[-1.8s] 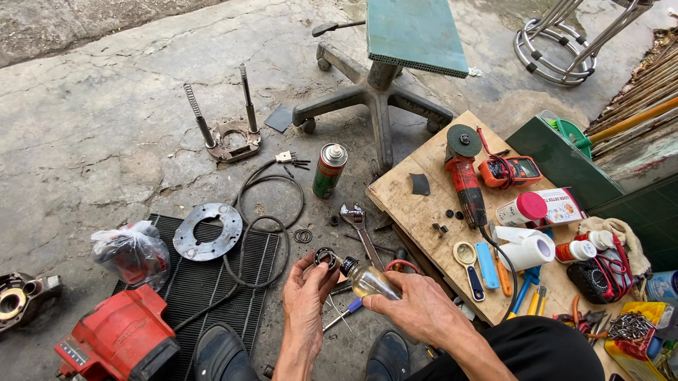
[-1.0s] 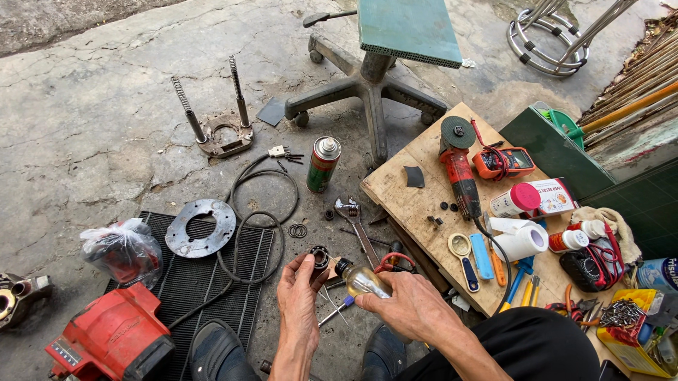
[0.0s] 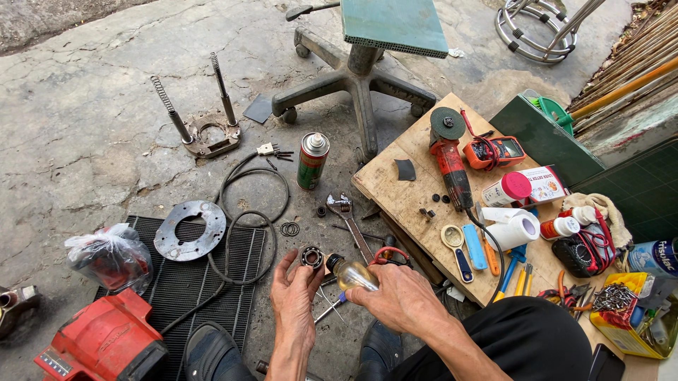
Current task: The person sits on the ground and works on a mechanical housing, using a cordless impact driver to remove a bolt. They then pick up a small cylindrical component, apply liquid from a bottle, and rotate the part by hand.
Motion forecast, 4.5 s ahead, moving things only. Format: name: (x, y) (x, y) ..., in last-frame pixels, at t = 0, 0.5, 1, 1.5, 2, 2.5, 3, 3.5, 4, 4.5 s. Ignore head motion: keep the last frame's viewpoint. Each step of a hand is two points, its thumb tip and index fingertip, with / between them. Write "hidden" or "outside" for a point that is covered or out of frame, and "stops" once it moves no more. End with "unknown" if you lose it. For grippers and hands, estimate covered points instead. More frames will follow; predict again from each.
small clear oil bottle: (354, 275) (351, 278) (352, 283) (351, 284) (350, 285) (350, 285) (351, 289) stops
right hand: (348, 298)/(368, 298) (345, 302)/(368, 306) (346, 306)/(367, 310) (345, 308)/(365, 309) (345, 308)/(364, 308) (346, 311)/(362, 308) (347, 313)/(364, 310) (345, 316)/(364, 316) (357, 313)/(375, 302) (359, 313)/(367, 299)

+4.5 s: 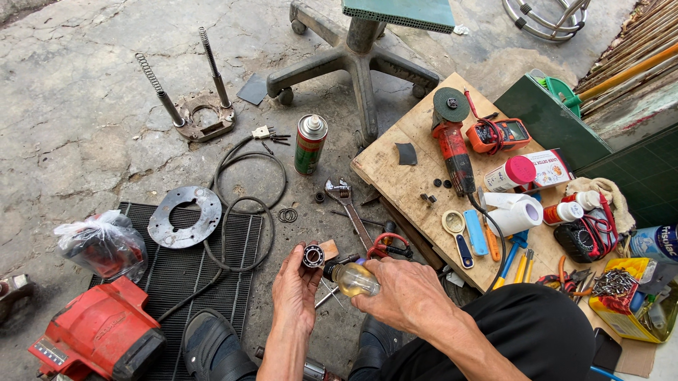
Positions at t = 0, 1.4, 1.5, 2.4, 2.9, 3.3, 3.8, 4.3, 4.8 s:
small metal ball bearing: (312, 256) (305, 238) (305, 238) (326, 256) (323, 272) (330, 277) (335, 278) (340, 276) (344, 286)
small clear oil bottle: (354, 279) (345, 150) stops
left hand: (301, 252)/(303, 249) (307, 250)/(297, 231) (308, 252)/(297, 236) (323, 263)/(318, 246) (331, 280)/(327, 274) (331, 279)/(328, 277) (337, 282)/(337, 279) (342, 279)/(343, 275) (349, 285)/(349, 282)
right hand: (358, 301)/(367, 287) (337, 163)/(351, 149) (338, 163)/(351, 147) (327, 276)/(329, 243) (330, 297)/(319, 265) (334, 297)/(325, 264) (334, 304)/(327, 263) (334, 301)/(331, 258) (341, 311)/(332, 266)

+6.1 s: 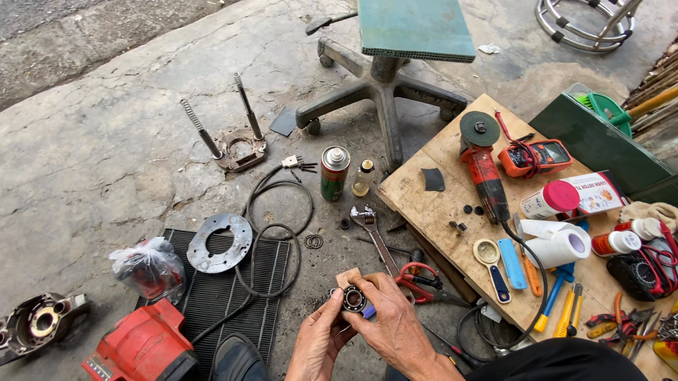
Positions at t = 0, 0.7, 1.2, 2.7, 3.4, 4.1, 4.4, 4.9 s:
small metal ball bearing: (354, 298) (338, 287) (325, 280) (350, 295) (361, 313) (361, 313) (353, 300) (351, 295)
left hand: (336, 296)/(351, 297) (313, 287)/(334, 287) (328, 285)/(319, 282) (350, 297)/(347, 291) (364, 316)/(369, 311) (366, 316)/(369, 309) (361, 305)/(362, 299) (355, 297)/(358, 287)
right hand: (344, 317)/(345, 279) (336, 310)/(336, 270) (344, 309)/(347, 264) (345, 316)/(344, 279) (363, 345)/(351, 302) (360, 346)/(347, 297) (349, 332)/(346, 287) (345, 316)/(345, 281)

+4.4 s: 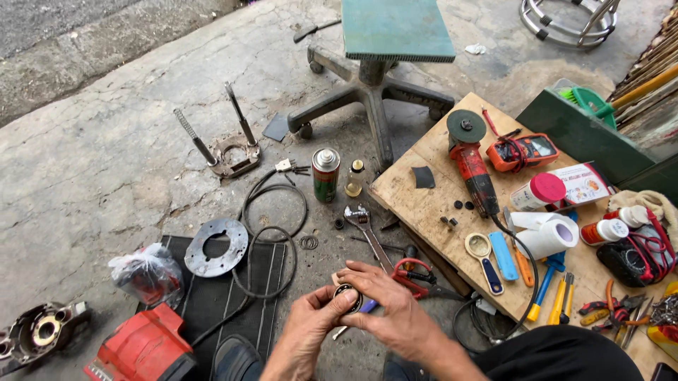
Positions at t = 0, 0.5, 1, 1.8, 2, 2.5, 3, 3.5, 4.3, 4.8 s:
small metal ball bearing: (347, 298) (345, 293) (346, 296) (322, 294) (273, 287) (267, 309) (274, 305) (274, 306) (281, 306) hidden
motor armature with fan and shaft: hidden hidden hidden outside outside outside (319, 327) (317, 332) (310, 332) (305, 342)
left hand: (355, 303)/(357, 297) (348, 295)/(352, 286) (351, 302)/(347, 290) (327, 294)/(329, 291) (279, 285)/(270, 289) (265, 305)/(265, 304) (271, 298)/(276, 298) (272, 301)/(280, 295) (271, 290)/(290, 293) (288, 296)/(279, 315)
right hand: (344, 329)/(340, 286) (339, 314)/(338, 279) (338, 318)/(339, 282) (317, 317)/(318, 275) (305, 349)/(320, 307) outside (330, 354)/(331, 327) (325, 356)/(327, 326) (305, 367)/(318, 333) (304, 371)/(313, 334)

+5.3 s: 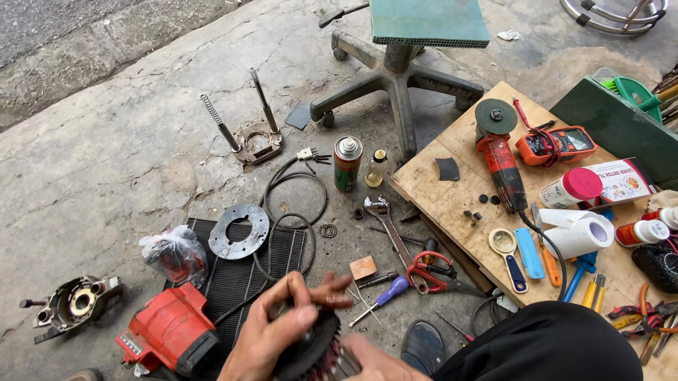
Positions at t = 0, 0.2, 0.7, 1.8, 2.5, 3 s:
motor armature with fan and shaft: (320, 355) (321, 347) (324, 325) (326, 325) (329, 326) (318, 335)
left hand: (315, 316)/(302, 320) (319, 297)/(305, 307) (308, 271)/(308, 289) (317, 280)/(308, 296) (325, 279)/(311, 296) (311, 281)/(301, 305)

